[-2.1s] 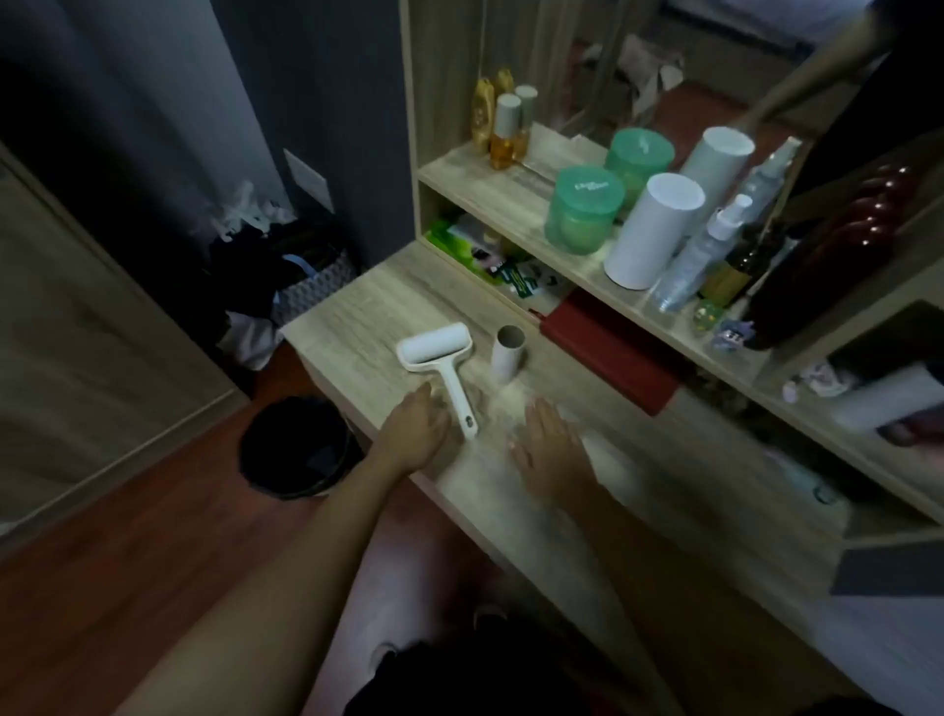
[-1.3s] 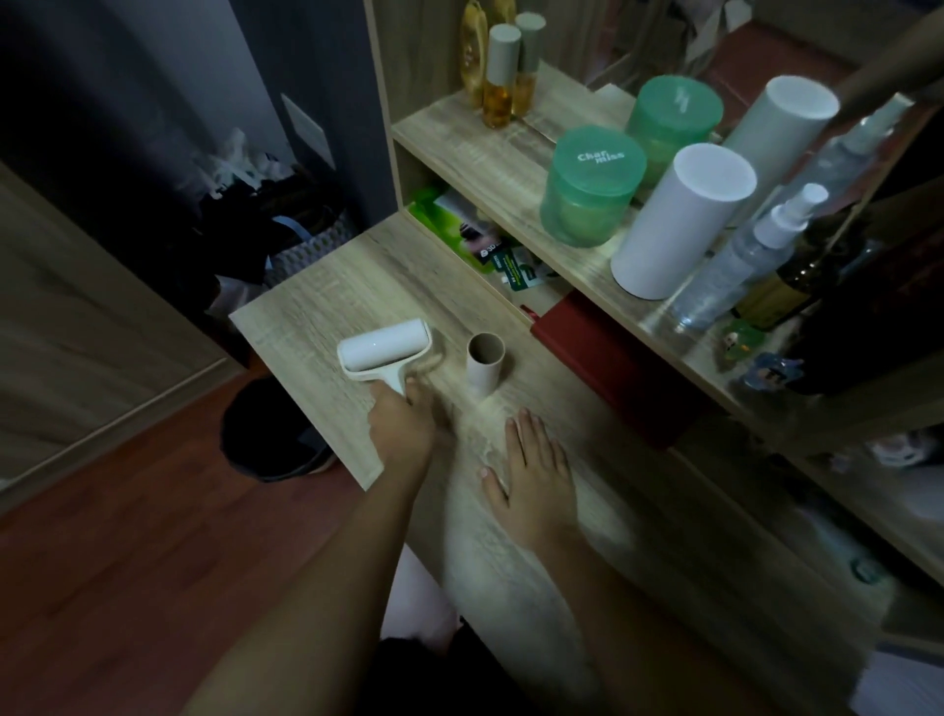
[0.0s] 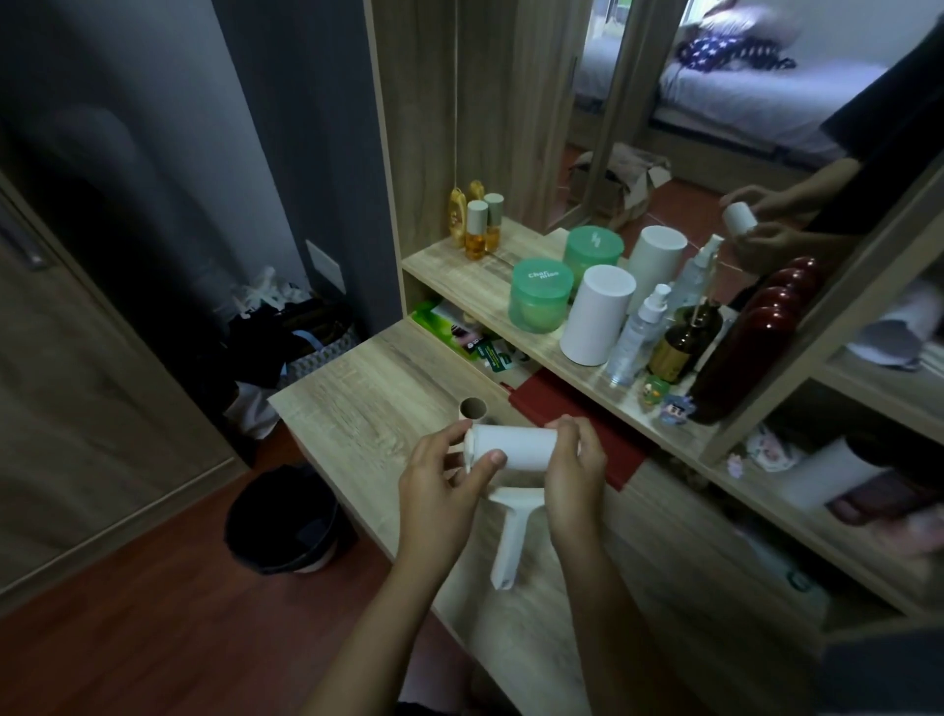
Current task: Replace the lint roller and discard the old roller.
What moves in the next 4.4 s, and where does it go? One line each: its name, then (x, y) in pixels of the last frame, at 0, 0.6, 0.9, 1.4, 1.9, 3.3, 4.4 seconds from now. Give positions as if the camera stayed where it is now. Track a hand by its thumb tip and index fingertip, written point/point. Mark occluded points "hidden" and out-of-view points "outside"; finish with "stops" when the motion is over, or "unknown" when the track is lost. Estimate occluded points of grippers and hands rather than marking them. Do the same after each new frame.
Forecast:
white plastic lint roller handle: (518, 511) (543, 520) (531, 519) (520, 532) (503, 514) (518, 502) (569, 574)
white lint roll: (513, 447) (526, 455) (529, 445) (521, 444) (488, 439) (469, 431) (470, 461)
round white end cap: hidden hidden hidden hidden hidden (526, 415) (511, 441)
left hand: (500, 453)/(479, 422) (527, 468)/(481, 457) (522, 447)/(487, 411) (512, 442)/(479, 399) (468, 438)/(431, 409) (435, 432)/(424, 427) (444, 458)/(437, 457)
right hand: (564, 419)/(547, 426) (575, 413)/(556, 421) (579, 418)/(556, 422) (573, 429)/(551, 431) (546, 437)/(538, 417) (538, 429)/(520, 391) (575, 520)/(560, 501)

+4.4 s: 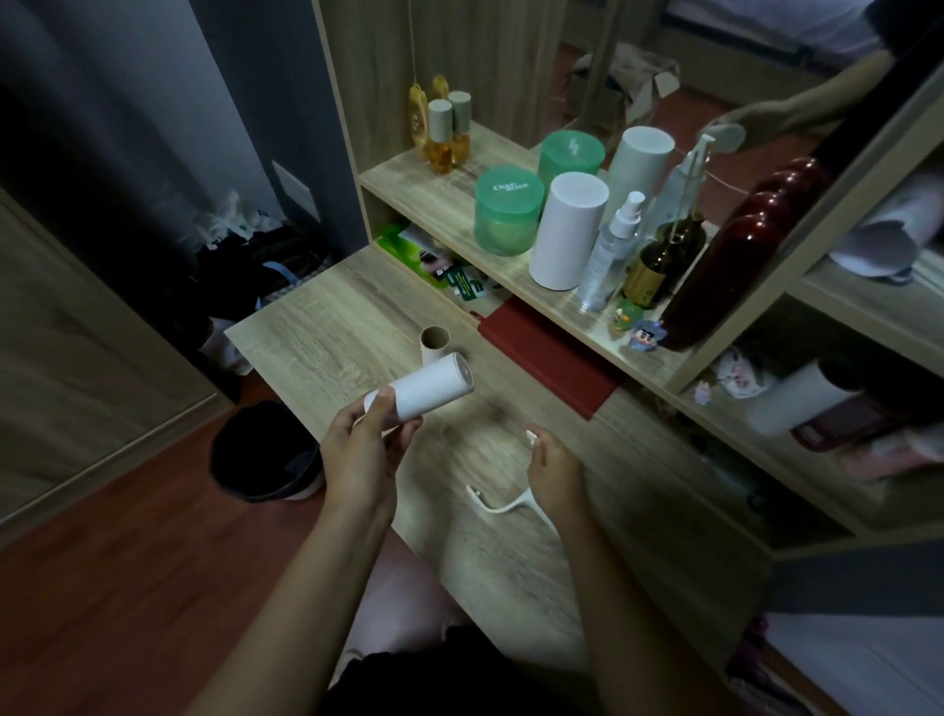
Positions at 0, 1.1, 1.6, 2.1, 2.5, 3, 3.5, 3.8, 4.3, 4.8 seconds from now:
white lint roll: (419, 391) (442, 396) (445, 393) (445, 392) (455, 385) (459, 397) (452, 385) (429, 396) (413, 408) (485, 374)
round white end cap: (463, 371) hidden hidden hidden (503, 372) (507, 386) (508, 365) (509, 375) (493, 418) (492, 417)
left hand: (389, 389)/(386, 389) (412, 388)/(408, 383) (415, 387)/(409, 380) (416, 385)/(408, 380) (420, 372)/(419, 377) (424, 383)/(424, 390) (418, 375)/(417, 381) (397, 387)/(389, 395) (379, 397)/(373, 405) (448, 370)/(442, 361)
right hand: (538, 449)/(525, 431) (489, 390)/(486, 361) (489, 389)/(488, 359) (494, 387)/(484, 353) (488, 399)/(502, 355) (489, 414)/(502, 372) (486, 393)/(509, 357) (504, 378)/(504, 363) (493, 409)/(488, 395) (506, 348)/(498, 335)

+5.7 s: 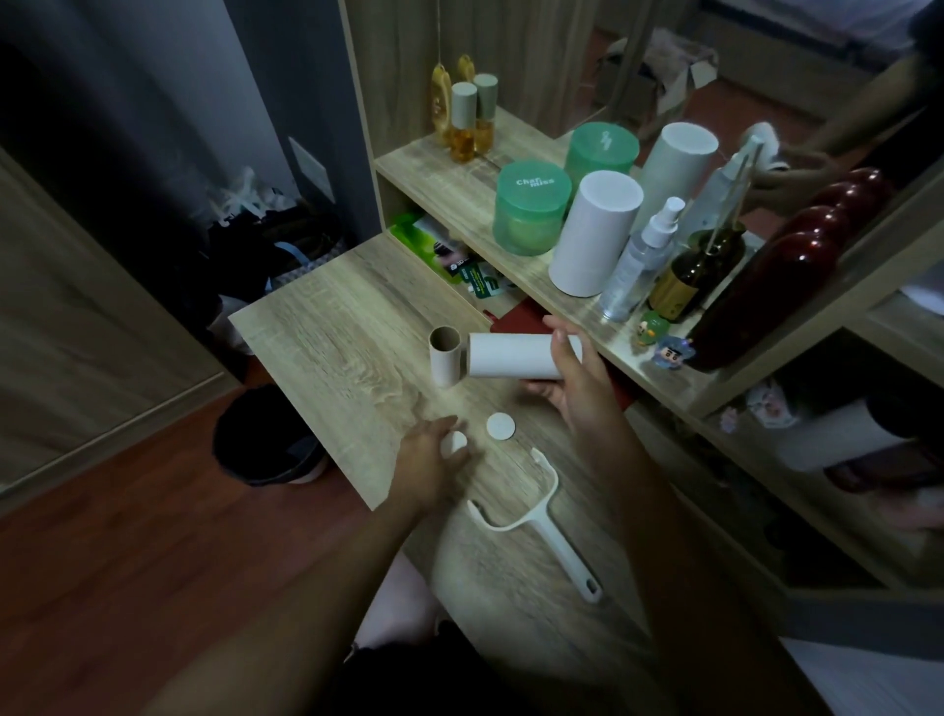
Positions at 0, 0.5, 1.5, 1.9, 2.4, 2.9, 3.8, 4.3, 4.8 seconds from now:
white lint roll: (522, 356) (526, 359) (286, 426) (307, 448) (294, 448) stops
white lint roll: (444, 356) (444, 356) (444, 356) (444, 356) (444, 356) (444, 356) (444, 356) (442, 348) (497, 398)
round white end cap: (454, 441) (453, 453) hidden hidden hidden hidden (443, 448) (447, 452) (453, 381)
left hand: (472, 447)/(462, 426) (473, 469)/(456, 424) (170, 414)/(155, 408) (229, 427)/(209, 424) (222, 428)/(207, 426) (104, 334)/(105, 331) (425, 441)/(424, 425) (450, 463)/(452, 452) (460, 400)/(452, 371)
right hand: (552, 330)/(542, 319) (550, 333)/(540, 322) (224, 406)/(243, 399) (264, 426)/(279, 424) (256, 424)/(279, 420) (128, 333)/(168, 320) (457, 394)/(489, 359) (434, 371)/(440, 343) (487, 424)/(473, 373)

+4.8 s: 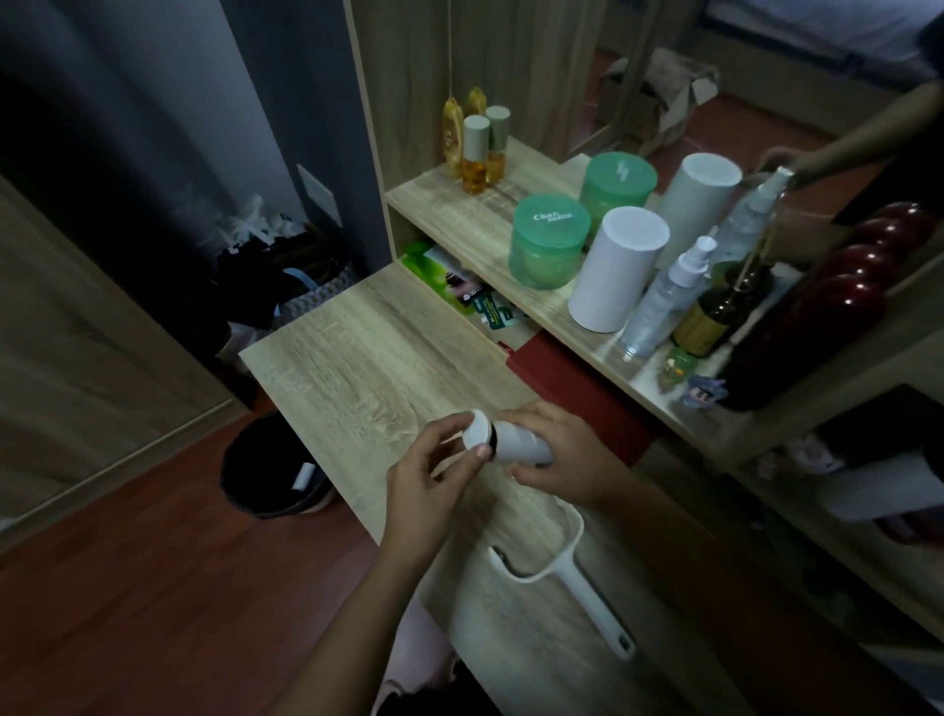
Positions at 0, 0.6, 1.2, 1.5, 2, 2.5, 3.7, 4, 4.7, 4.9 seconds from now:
white plastic lint roller handle: (565, 565) (565, 565) (565, 565) (565, 565) (565, 565) (565, 565) (557, 509) (548, 484) stops
white lint roll: (521, 444) (514, 450) (443, 435) (439, 438) (445, 440) (435, 440) (442, 450) (466, 467) (474, 477) (475, 477)
round white end cap: hidden hidden (516, 473) (519, 457) (504, 433) (483, 432) (466, 457) (486, 513) (487, 532) (489, 533)
round white end cap: (476, 431) (473, 447) (403, 438) (390, 442) (387, 447) hidden hidden hidden hidden hidden
left hand: (484, 450)/(475, 419) (489, 464)/(480, 439) (423, 451)/(406, 440) (406, 447)/(392, 441) (390, 446)/(388, 443) (385, 436)/(396, 444) (415, 431)/(418, 431) (438, 428)/(446, 419) (451, 436)/(464, 423) (451, 435)/(458, 428)
right hand: (510, 470)/(494, 416) (499, 474)/(492, 418) (514, 484)/(503, 453) (510, 459)/(505, 436) (498, 447)/(489, 414) (477, 446)/(478, 401) (553, 461)/(551, 484) (537, 425)/(533, 430) (529, 422)/(516, 435) (530, 422)/(514, 433)

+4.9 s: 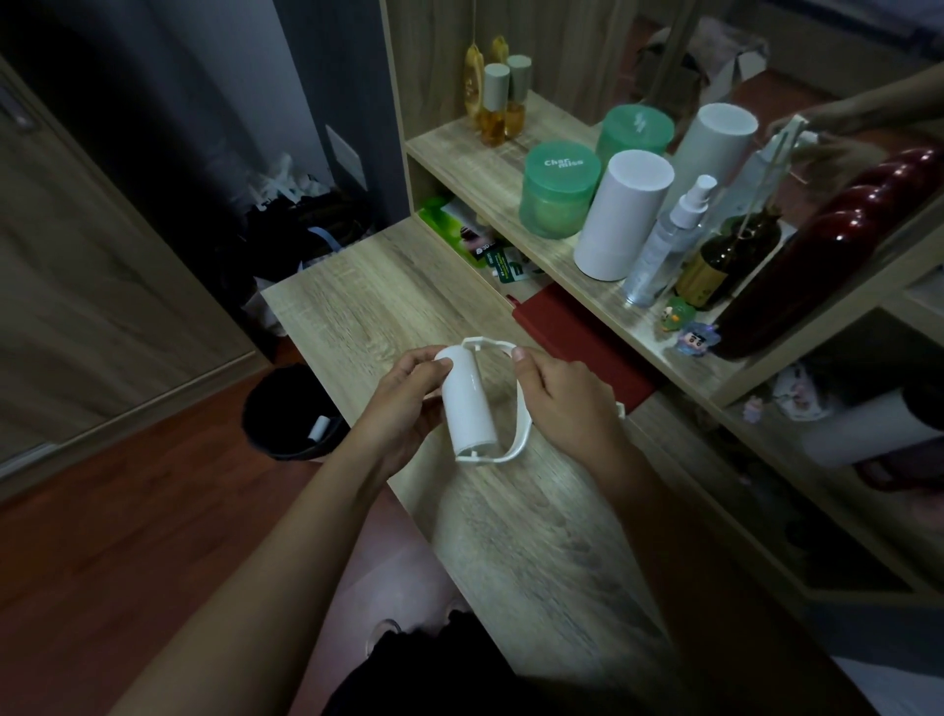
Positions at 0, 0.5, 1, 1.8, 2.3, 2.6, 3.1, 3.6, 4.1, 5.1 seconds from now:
white plastic lint roller handle: (528, 402) (525, 399) (516, 392) (509, 388) (484, 392) (478, 403) (485, 419) (484, 405) (500, 388) (312, 328)
white lint roll: (468, 400) (468, 395) (457, 391) (466, 363) (442, 346) (446, 355) (463, 366) (453, 361) (467, 342) (288, 285)
left hand: (448, 361)/(456, 356) (475, 373)/(460, 349) (472, 381)/(452, 337) (497, 390)/(464, 318) (462, 366)/(437, 302) (464, 370)/(430, 333) (477, 386)/(451, 336) (388, 305)/(387, 315) (413, 320)/(392, 266) (247, 291)/(237, 255)
right hand: (521, 347)/(508, 363) (523, 346)/(515, 379) (516, 335)/(512, 373) (516, 325)/(510, 349) (496, 376)/(486, 405) (491, 396)/(479, 415) (490, 420)/(474, 433) (493, 405)/(490, 432) (505, 387)/(493, 413) (330, 328)/(324, 356)

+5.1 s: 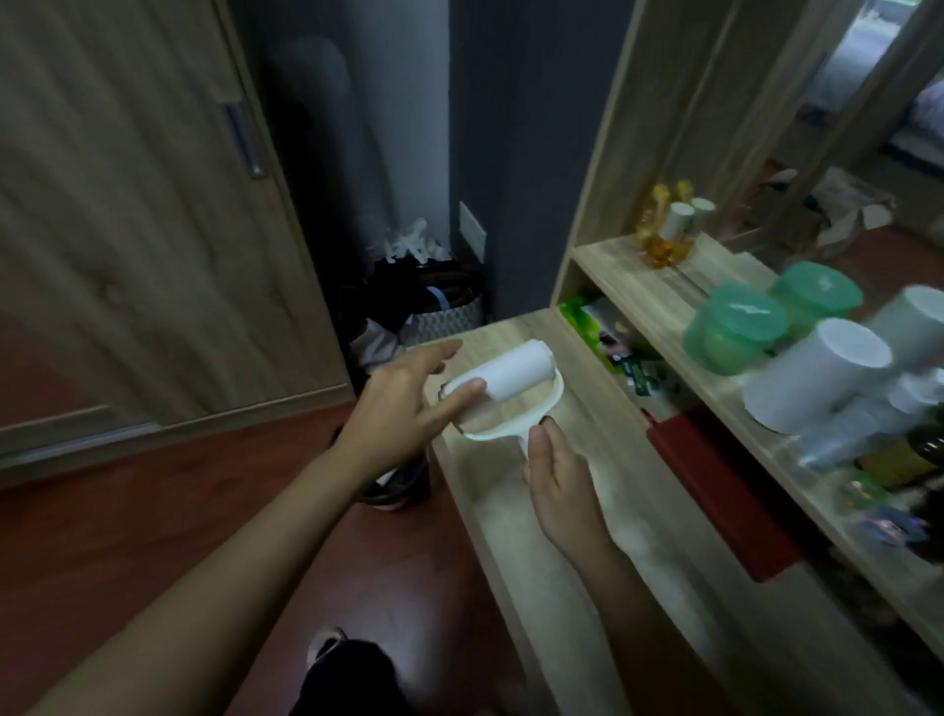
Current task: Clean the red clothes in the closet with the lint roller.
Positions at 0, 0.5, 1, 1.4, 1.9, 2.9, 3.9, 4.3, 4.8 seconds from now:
white plastic lint roller handle: (522, 427) (284, 260) (270, 158) (284, 126) (224, 118) (10, 99) outside (3, 50) outside
white lint roll: (499, 378) (272, 223) (257, 128) (275, 101) (213, 92) outside outside outside outside
wooden sliding closet door: (147, 221) (147, 221) (147, 221) (133, 114) (68, 103) outside outside stops
left hand: (483, 384)/(462, 342) (176, 250)/(178, 237) (211, 209)/(212, 197) (220, 162)/(217, 165) (172, 154)/(176, 165) outside outside outside outside
right hand: (530, 427)/(513, 450) (284, 252)/(282, 285) (263, 160)/(261, 179) (282, 134)/(275, 144) (220, 123)/(210, 134) outside/(13, 124) outside outside outside

